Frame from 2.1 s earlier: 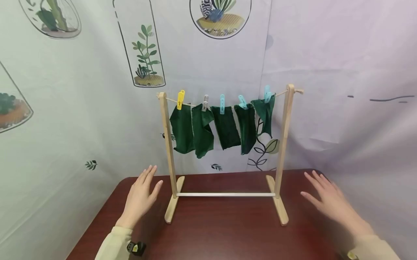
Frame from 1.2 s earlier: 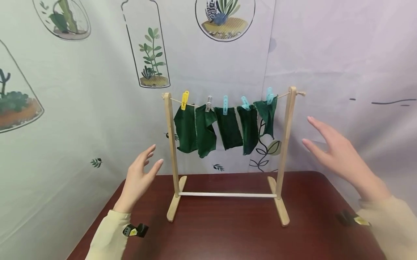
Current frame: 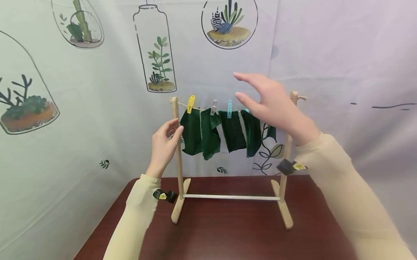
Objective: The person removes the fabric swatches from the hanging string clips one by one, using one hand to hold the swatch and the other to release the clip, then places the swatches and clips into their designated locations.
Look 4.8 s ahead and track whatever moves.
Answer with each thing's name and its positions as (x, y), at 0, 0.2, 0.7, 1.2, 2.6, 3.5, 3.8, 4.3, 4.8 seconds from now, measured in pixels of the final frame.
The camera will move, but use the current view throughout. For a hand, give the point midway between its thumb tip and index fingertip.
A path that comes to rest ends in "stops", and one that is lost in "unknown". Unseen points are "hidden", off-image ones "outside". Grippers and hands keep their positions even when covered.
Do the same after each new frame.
yellow clothespin: (191, 104) (191, 104) (191, 104) (190, 104) (188, 108) (192, 91) (199, 94) (230, 101) (278, 102)
narrow green fabric swatch: (192, 131) (192, 131) (192, 131) (195, 132) (195, 136) (193, 140) (193, 141) (188, 142) (160, 153)
left hand: (177, 123) (177, 119) (182, 115) (187, 118) (186, 124) (187, 127) (187, 129) (181, 128) (153, 140)
right hand: (233, 83) (220, 84) (193, 95) (188, 95) (180, 100) (186, 82) (194, 86) (228, 93) (280, 93)

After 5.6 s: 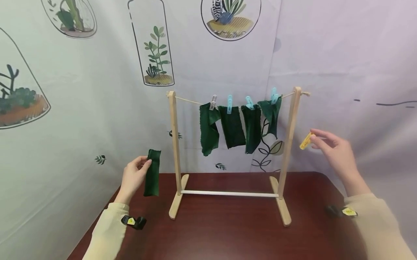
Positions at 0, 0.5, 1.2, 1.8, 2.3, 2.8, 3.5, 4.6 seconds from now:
yellow clothespin: (306, 141) (306, 174) (304, 204) (301, 205) (299, 204) (301, 204) (293, 204) (288, 203)
narrow green fabric swatch: (152, 173) (152, 187) (158, 196) (160, 200) stops
left hand: (145, 160) (145, 176) (152, 187) (157, 189) stops
right hand: (311, 134) (310, 169) (303, 197) (298, 198) (296, 196) (296, 196) (291, 196) (283, 196)

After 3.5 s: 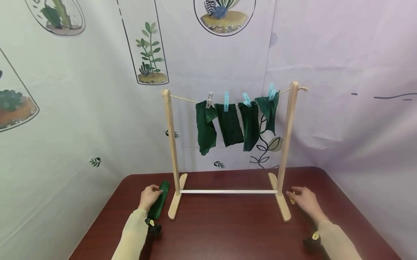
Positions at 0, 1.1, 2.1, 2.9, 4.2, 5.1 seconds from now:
right hand: (290, 192) (283, 193) (278, 195) (279, 195) (279, 194) (282, 190)

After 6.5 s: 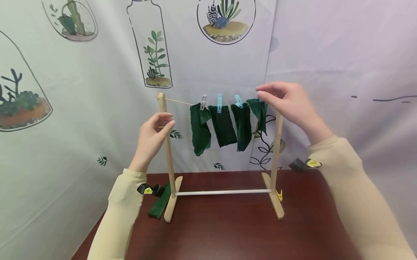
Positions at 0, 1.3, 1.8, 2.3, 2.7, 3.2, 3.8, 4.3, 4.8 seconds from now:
grey clothespin: (203, 103) (203, 103) (204, 103) (203, 103) (204, 103) (204, 103) (204, 101) (211, 93) (239, 88)
green fabric swatch with folded corner: (201, 129) (202, 129) (205, 129) (206, 129) (204, 129) (204, 130) (202, 130) (200, 131) (189, 133)
left hand: (169, 119) (194, 118) (198, 118) (200, 119) (199, 116) (197, 116) (196, 115) (194, 117) (183, 119)
right hand: (255, 91) (201, 98) (197, 101) (197, 101) (198, 100) (198, 99) (201, 95) (210, 88) (239, 84)

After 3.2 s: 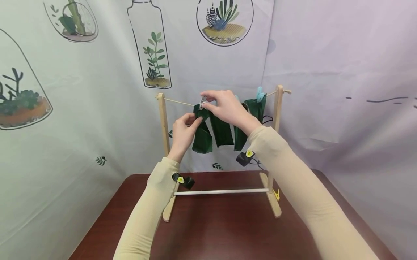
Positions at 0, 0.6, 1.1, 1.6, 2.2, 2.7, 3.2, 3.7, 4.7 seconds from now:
grey clothespin: (203, 103) (203, 101) (211, 93) (238, 89) (281, 90) (310, 108) (314, 134) (317, 150) (307, 172)
green fabric swatch with folded corner: (203, 130) (201, 130) (199, 130) (189, 132) (156, 135) (137, 152) (135, 179) (135, 191) (144, 194)
left hand: (196, 116) (195, 115) (193, 116) (183, 118) (144, 121) (125, 139) (127, 167) (129, 179) (138, 184)
right hand: (197, 99) (200, 95) (209, 89) (238, 85) (284, 82) (312, 101) (314, 127) (316, 147) (305, 168)

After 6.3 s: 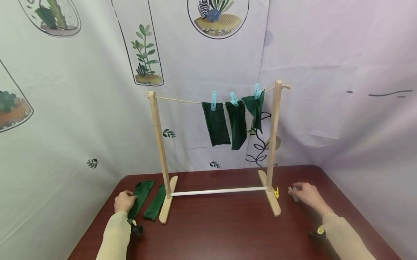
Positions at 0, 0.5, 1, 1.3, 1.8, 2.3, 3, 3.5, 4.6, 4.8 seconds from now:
left hand: (128, 198) (128, 198) (128, 198) (127, 198) (122, 200) (125, 184) (139, 154) (160, 139) (193, 131) (194, 127)
right hand: (292, 190) (288, 193) (288, 194) (290, 191) (296, 189) (302, 173) (303, 150) (299, 140) (266, 111) (262, 107)

